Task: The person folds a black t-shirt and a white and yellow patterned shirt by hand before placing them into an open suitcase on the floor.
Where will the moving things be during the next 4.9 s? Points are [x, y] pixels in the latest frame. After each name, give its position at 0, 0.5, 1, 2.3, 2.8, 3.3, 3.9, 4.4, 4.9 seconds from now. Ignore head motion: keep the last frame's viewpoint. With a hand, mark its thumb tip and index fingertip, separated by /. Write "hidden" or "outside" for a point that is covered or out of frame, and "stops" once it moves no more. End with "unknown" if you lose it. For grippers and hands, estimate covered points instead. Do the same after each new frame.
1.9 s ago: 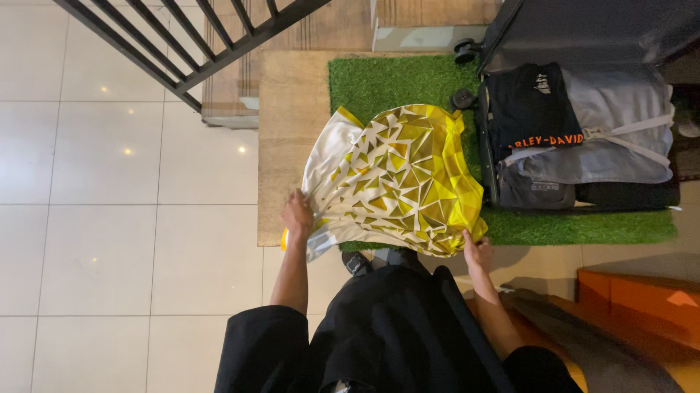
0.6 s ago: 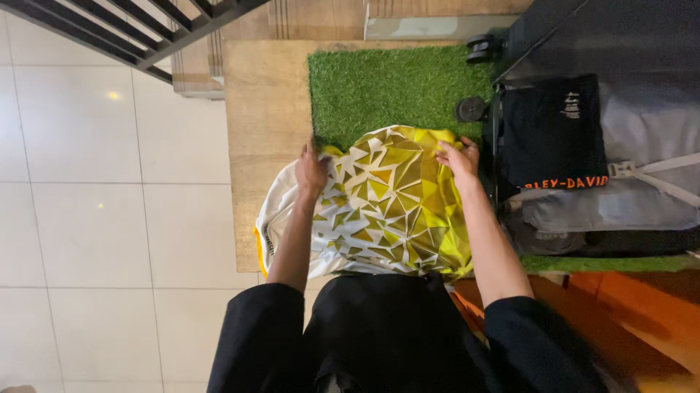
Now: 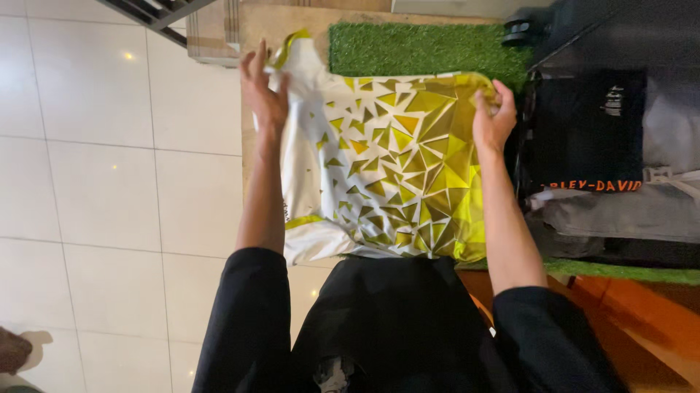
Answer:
white and yellow patterned shirt: [381, 164] [377, 152] [376, 184] [387, 168] [380, 167] [381, 161] [382, 159] [376, 157] [374, 146]
left hand: [286, 78]/[261, 43] [314, 233]/[300, 210] [287, 253]/[290, 250] [302, 220]/[289, 198] [301, 199]/[277, 178] [312, 199]/[291, 177] [314, 195]/[284, 174] [330, 103]/[318, 77] [321, 99]/[299, 74]
right hand: [479, 95]/[496, 82] [425, 240]/[445, 211] [433, 260]/[443, 246] [482, 260]/[495, 258] [467, 226]/[482, 217] [471, 140]/[474, 120] [451, 141]/[481, 109] [421, 167]/[440, 141] [437, 120]/[458, 96]

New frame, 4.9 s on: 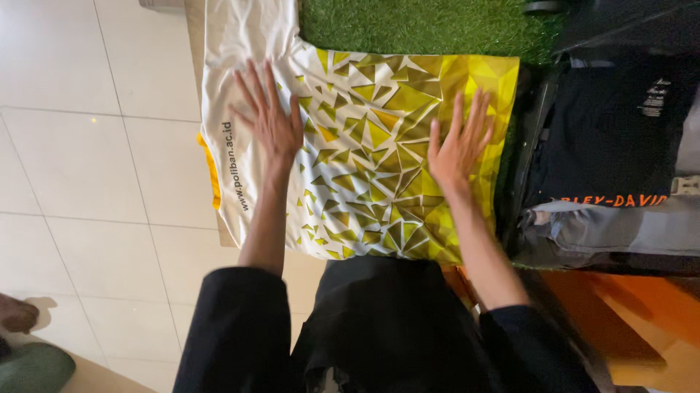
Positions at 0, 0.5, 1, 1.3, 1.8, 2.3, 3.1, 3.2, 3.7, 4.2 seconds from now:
white and yellow patterned shirt: [359, 151] [362, 144] [379, 165] [382, 165] [379, 162] [383, 180] [371, 169] [374, 165] [376, 158] [369, 163]
left hand: [296, 91]/[267, 60] [289, 180]/[260, 164] [270, 236]/[242, 231] [288, 234]/[279, 210] [304, 239]/[303, 227] [298, 261]/[296, 247] [292, 220]/[273, 202] [290, 221]/[264, 201] [269, 215]/[267, 208] [273, 222]/[272, 217]
right hand: [435, 121]/[462, 94] [404, 148]/[426, 114] [393, 236]/[409, 210] [354, 253]/[354, 226] [344, 260]/[318, 237] [338, 265]/[316, 237] [340, 215]/[340, 221] [337, 219]/[338, 221] [338, 209]/[340, 211] [326, 217]/[341, 212]

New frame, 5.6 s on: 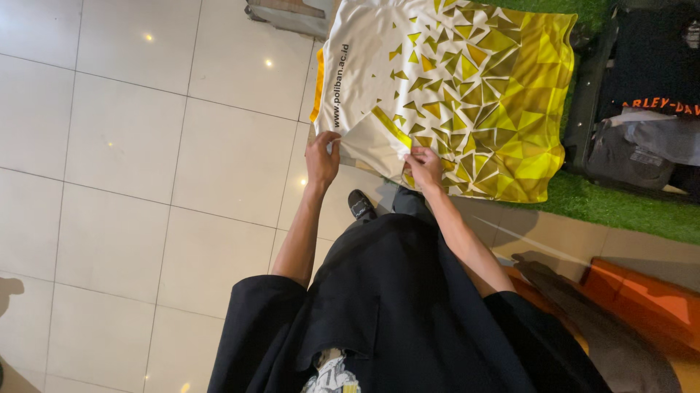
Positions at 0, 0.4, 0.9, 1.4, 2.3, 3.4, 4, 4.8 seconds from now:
white and yellow patterned shirt: [442, 100] [441, 98] [442, 98] [447, 98] [439, 106] [440, 98] [423, 104] [428, 85]
left hand: [336, 140]/[337, 136] [333, 157]/[329, 149] [356, 144]/[347, 124] [374, 132]/[368, 121] [331, 165]/[324, 157] [336, 115]/[330, 101] [336, 36]/[323, 12] [342, 6]/outside
right hand: [406, 155]/[411, 151] [399, 164]/[405, 162] [418, 170]/[428, 162] [523, 192]/[552, 195] [439, 188]/[444, 181] [414, 134]/[425, 118] [395, 21]/[403, 13] [401, 23]/[395, 10]

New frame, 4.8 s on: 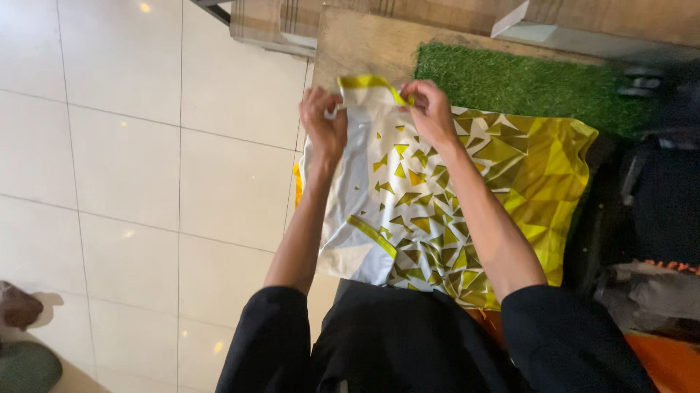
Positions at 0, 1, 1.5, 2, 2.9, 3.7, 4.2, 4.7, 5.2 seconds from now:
white and yellow patterned shirt: [435, 196] [426, 213] [430, 212] [427, 208] [437, 216] [439, 222] [445, 229] [450, 232] [449, 220]
left hand: [339, 110]/[339, 106] [343, 156]/[328, 157] [316, 133]/[304, 132] [380, 185]/[374, 151] [317, 266]/[311, 254] [312, 265]/[305, 265] [323, 275]/[309, 272] [330, 280]/[307, 276] [354, 243]/[343, 231]
right hand: [409, 107]/[403, 96] [410, 162]/[420, 151] [409, 124]/[414, 112] [481, 168]/[523, 155] [499, 303]/[526, 302] [542, 315]/[542, 318] [540, 321]/[540, 320] [538, 338]/[551, 341] [393, 266]/[404, 253]

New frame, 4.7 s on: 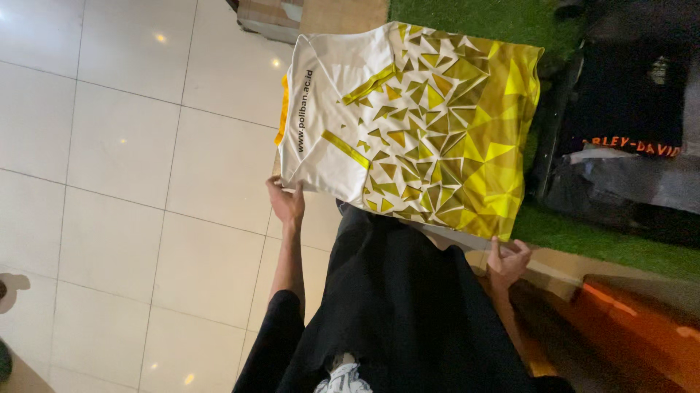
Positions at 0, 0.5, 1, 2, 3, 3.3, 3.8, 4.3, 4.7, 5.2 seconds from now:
white and yellow patterned shirt: [409, 127] [408, 117] [404, 118] [403, 125] [400, 123] [400, 122] [402, 105] [405, 80] [402, 83] [402, 99]
left hand: [300, 182]/[279, 179] [324, 146]/[313, 134] [334, 134]/[333, 131] [296, 176]/[288, 167] [286, 182]/[301, 165] [290, 175]/[296, 165] [294, 154]/[295, 145] [298, 100]/[298, 98] [290, 95]/[287, 94] [295, 147]/[275, 148]
right hand: [500, 235]/[514, 240] [360, 166]/[370, 156] [367, 170]/[377, 166] [494, 223]/[505, 230] [501, 228]/[505, 223] [498, 231]/[506, 219] [535, 205]/[542, 201] [555, 130]/[556, 134] [533, 108]/[550, 104] [477, 177]/[476, 184]

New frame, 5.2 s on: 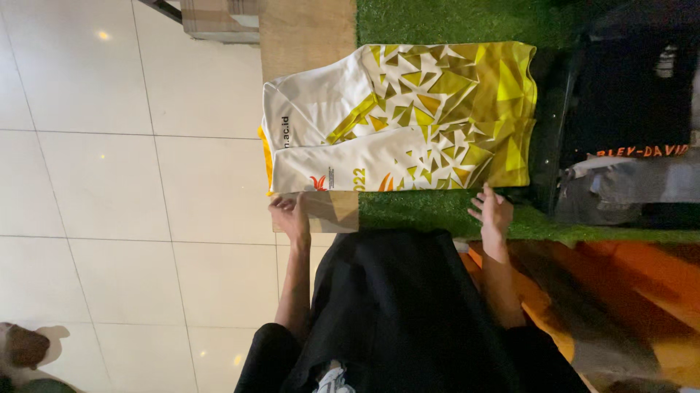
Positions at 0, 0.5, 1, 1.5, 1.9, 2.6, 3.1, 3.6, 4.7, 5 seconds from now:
white and yellow patterned shirt: [400, 122] [403, 131] [397, 141] [401, 131] [389, 133] [385, 131] [389, 150] [381, 151] [373, 146] [373, 151]
left hand: [302, 192]/[282, 195] [281, 181]/[282, 185] [297, 189]/[262, 191] [317, 178]/[291, 157] [251, 158]/[221, 153] [291, 101]/[286, 89] [274, 123]/[279, 111] [287, 140]/[276, 120] [291, 130]/[276, 105] [288, 134]/[272, 110]
right hand: [488, 185]/[486, 190] [490, 181]/[488, 188] [482, 184]/[499, 185] [462, 161]/[505, 150] [496, 109]/[515, 84] [505, 77]/[514, 69] [512, 135]/[522, 125] [487, 154]/[506, 129] [420, 132]/[445, 109] [458, 138]/[489, 119]

